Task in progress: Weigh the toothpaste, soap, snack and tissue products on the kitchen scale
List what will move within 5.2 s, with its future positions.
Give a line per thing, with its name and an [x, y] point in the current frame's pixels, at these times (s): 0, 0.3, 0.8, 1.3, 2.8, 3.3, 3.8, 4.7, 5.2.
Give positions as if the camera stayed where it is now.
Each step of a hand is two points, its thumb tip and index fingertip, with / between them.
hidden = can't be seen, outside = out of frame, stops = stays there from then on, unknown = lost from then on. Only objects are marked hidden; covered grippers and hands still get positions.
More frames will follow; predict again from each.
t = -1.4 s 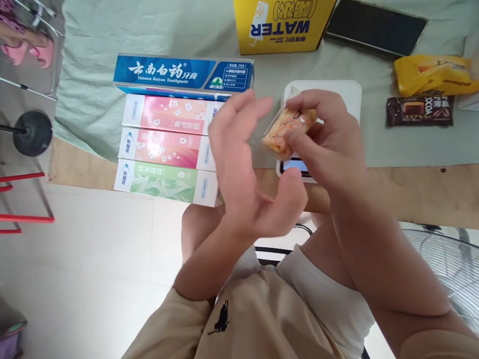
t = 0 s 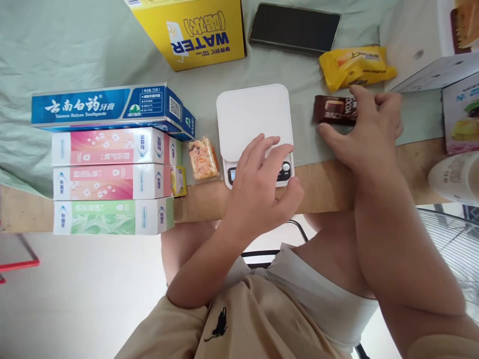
brown cocoa snack packet: [341, 110] [337, 116] [256, 132] [254, 134] [203, 153] [196, 160] [187, 167] stops
left hand: [288, 178]/[293, 152] [283, 173]/[284, 148] [251, 167]/[214, 111] [252, 170]/[229, 109] unknown
right hand: [312, 134]/[343, 95] [316, 132]/[340, 114] [252, 134]/[259, 100] [308, 121]/[306, 96] [212, 181]/[199, 149] unknown

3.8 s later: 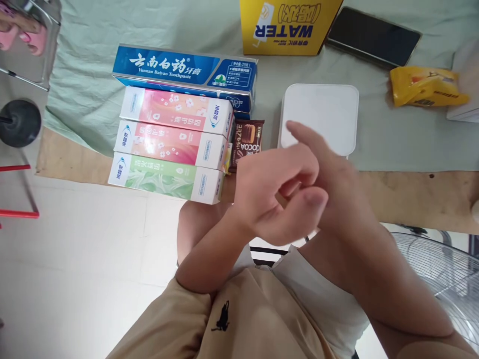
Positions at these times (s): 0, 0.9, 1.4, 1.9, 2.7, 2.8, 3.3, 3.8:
yellow soap packet: [427, 87] [436, 81] [434, 82] [383, 100] [358, 106] stops
white kitchen scale: [318, 133] [318, 133] [318, 133] [318, 133] [318, 133] [318, 133] [318, 133] [330, 134]
left hand: [350, 175]/[305, 190] [429, 172]/[415, 160] [407, 166]/[417, 140] [340, 128]/[332, 91] [308, 130]/[317, 120] [311, 129]/[321, 122] [325, 138]/[331, 105] [318, 138]/[311, 106]
right hand: [286, 179]/[289, 127] [367, 124]/[372, 106] [395, 111]/[396, 103] [374, 136]/[355, 137] [376, 138]/[352, 143] [376, 137]/[352, 143] [355, 133]/[362, 115] [372, 130]/[371, 118]

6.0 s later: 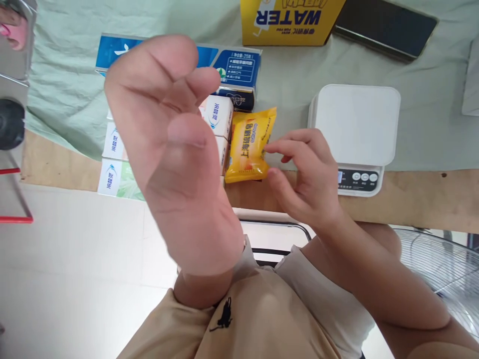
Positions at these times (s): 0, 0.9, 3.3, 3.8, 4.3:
cream Dove jar: hidden hidden [418, 102] [429, 104] [429, 104]
right hand: [269, 171]/[261, 153] [259, 175]/[259, 131] unknown

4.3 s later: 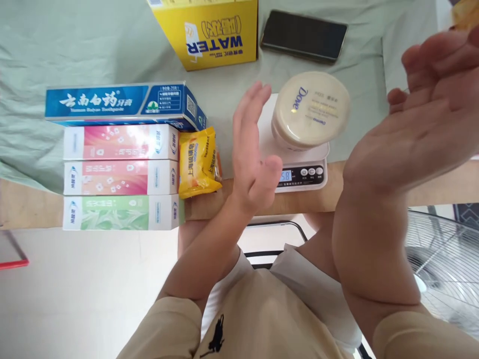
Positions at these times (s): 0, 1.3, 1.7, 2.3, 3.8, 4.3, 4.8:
cream Dove jar: [310, 113] [306, 110] [244, 84] [230, 107] [219, 102] stops
left hand: [264, 169]/[274, 88] [270, 158]/[274, 84] unknown

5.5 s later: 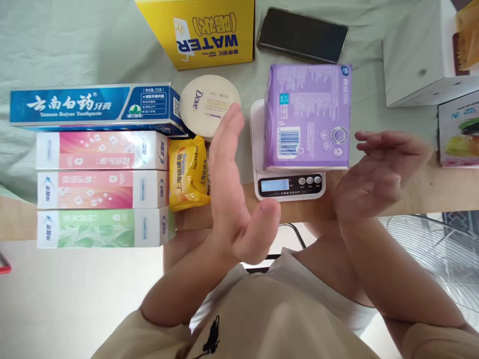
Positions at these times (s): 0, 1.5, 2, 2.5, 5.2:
purple tissue pack: [308, 117] [321, 116] hidden [88, 140] [45, 142]
pink cartoon girl box: [460, 130] [460, 130] hidden hidden outside
left hand: [265, 196]/[254, 112] [332, 217]/[308, 133] unknown
right hand: [392, 179]/[377, 140] [318, 194]/[361, 119] unknown

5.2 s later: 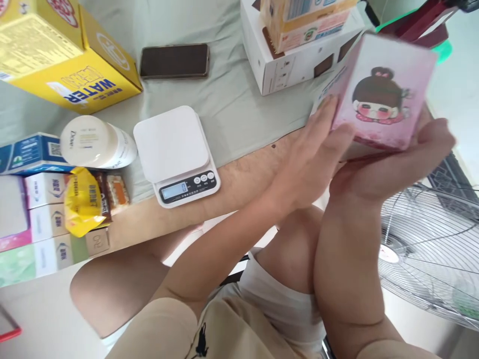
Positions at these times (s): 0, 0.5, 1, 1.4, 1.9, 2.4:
pink cartoon girl box: [378, 97] hidden [42, 147] outside stops
right hand: [449, 114]/[392, 99] [224, 198]/[181, 131] [116, 164]/[126, 122] [251, 128]/[211, 126] [242, 125]/[213, 132] [224, 131]/[210, 135]

